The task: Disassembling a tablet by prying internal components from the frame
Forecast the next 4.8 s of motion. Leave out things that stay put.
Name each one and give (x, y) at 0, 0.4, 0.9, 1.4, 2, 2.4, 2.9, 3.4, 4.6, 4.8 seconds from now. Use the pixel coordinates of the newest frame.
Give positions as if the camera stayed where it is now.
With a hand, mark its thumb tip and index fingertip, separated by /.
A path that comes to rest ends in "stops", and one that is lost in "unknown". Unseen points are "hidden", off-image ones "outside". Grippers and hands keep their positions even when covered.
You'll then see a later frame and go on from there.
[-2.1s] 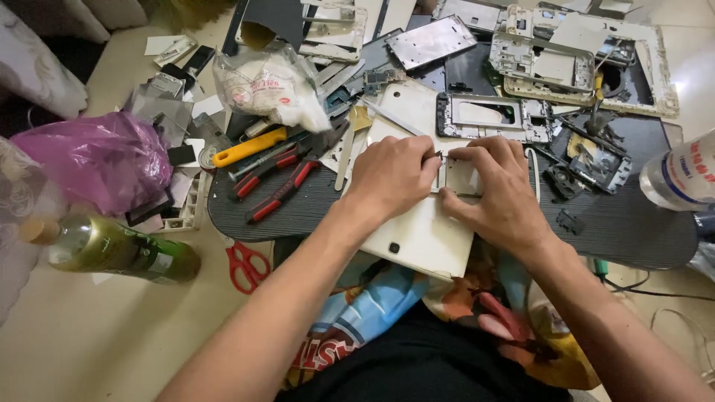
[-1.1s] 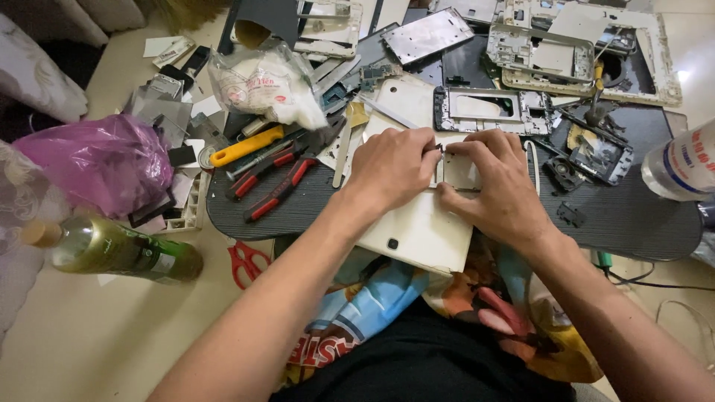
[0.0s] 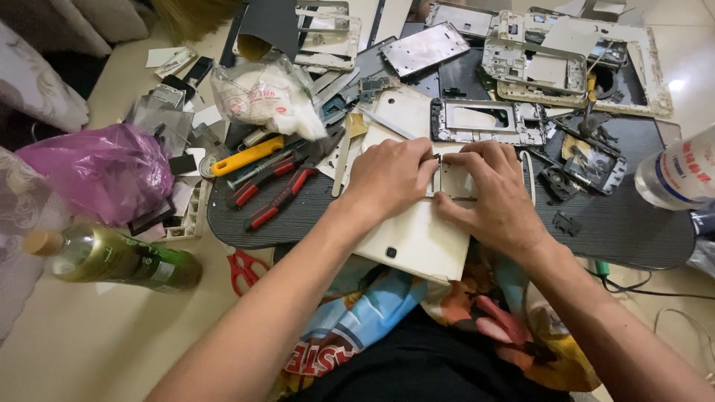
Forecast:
left hand: (428, 159)/(423, 171) (429, 166)/(422, 177) (428, 156)/(424, 169) (440, 165)/(439, 172) (428, 153)/(423, 161) (430, 158)/(429, 165) (429, 157)/(427, 167) (430, 158)/(425, 170) (431, 159)/(425, 169) (430, 168)/(427, 178)
right hand: (437, 196)/(446, 159) (437, 196)/(447, 158) (437, 193)/(446, 155) (452, 168)/(451, 166) (476, 147)/(523, 118) (444, 193)/(454, 154) stops

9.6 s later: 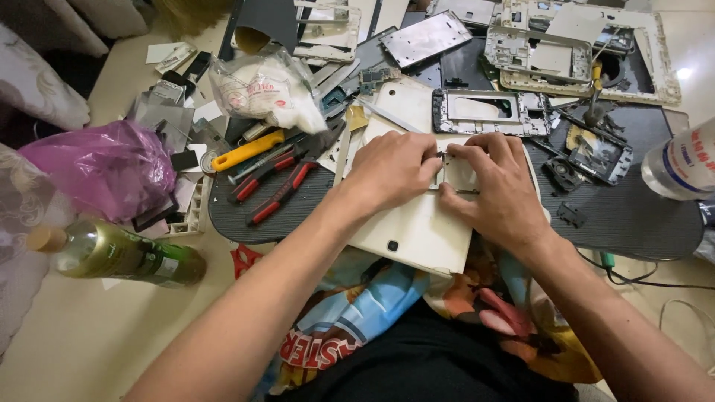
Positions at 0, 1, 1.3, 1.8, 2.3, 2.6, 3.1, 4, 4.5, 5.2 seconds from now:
silver and white phone mid-frame: (457, 172) (451, 178) (453, 180) (453, 180) (458, 167) (457, 166) (457, 166) (457, 167) (456, 167) (444, 164)
thin metal pry tool: (438, 155) (439, 151) (447, 158) (420, 130) (435, 142) (440, 145) (439, 147) (436, 150) (436, 155) (390, 130)
left hand: (430, 163)/(425, 175) (438, 158)/(436, 169) (446, 164)/(445, 170) (423, 137)/(422, 148) (427, 147)/(426, 153) (434, 151)/(432, 154) (433, 148)/(430, 157) (430, 149)/(430, 161) (431, 154)/(429, 164) (393, 130)/(390, 136)
right hand: (443, 188)/(451, 149) (456, 167)/(450, 150) (457, 163)/(456, 161) (488, 143)/(524, 117) (444, 193)/(468, 142) (441, 189)/(454, 140) (440, 188)/(449, 139) (440, 188)/(448, 140) (440, 187)/(448, 139) (436, 192)/(457, 142)

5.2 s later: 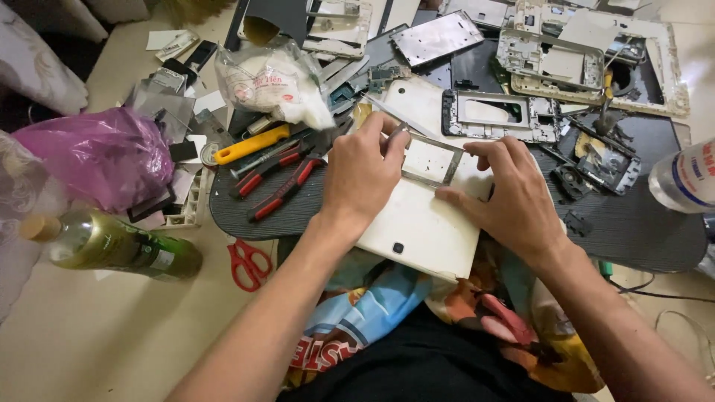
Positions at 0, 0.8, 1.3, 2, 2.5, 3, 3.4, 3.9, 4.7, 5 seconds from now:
thin metal pry tool: (400, 130) (434, 146) stops
left hand: (404, 130)/(400, 135) (437, 150)/(432, 160) (438, 146)/(434, 156) (443, 153)/(436, 158) (442, 148)/(436, 155) (444, 154)/(436, 156) (445, 152)/(437, 159) (446, 156)/(438, 163) (446, 150)/(439, 163) (442, 151)/(436, 160)
right hand: (443, 194)/(466, 145) (445, 193)/(467, 158) stops

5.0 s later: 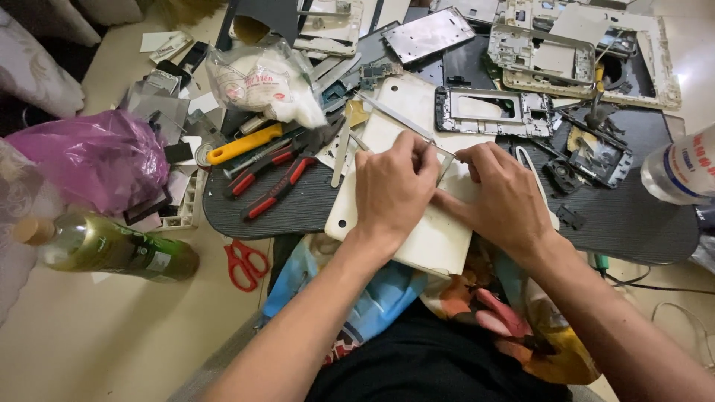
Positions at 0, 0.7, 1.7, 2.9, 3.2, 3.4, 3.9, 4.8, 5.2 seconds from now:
thin metal pry tool: (429, 144) (425, 142) (428, 141) (409, 135) (418, 140) (409, 136) (417, 140) (422, 140) (431, 145)
left hand: (434, 148)/(428, 158) (432, 146)/(422, 157) (433, 147)/(428, 159) (416, 139)/(411, 150) (425, 142)/(415, 152) (415, 138)/(408, 149) (422, 144)/(414, 154) (428, 143)/(421, 154) (436, 151)/(427, 158)

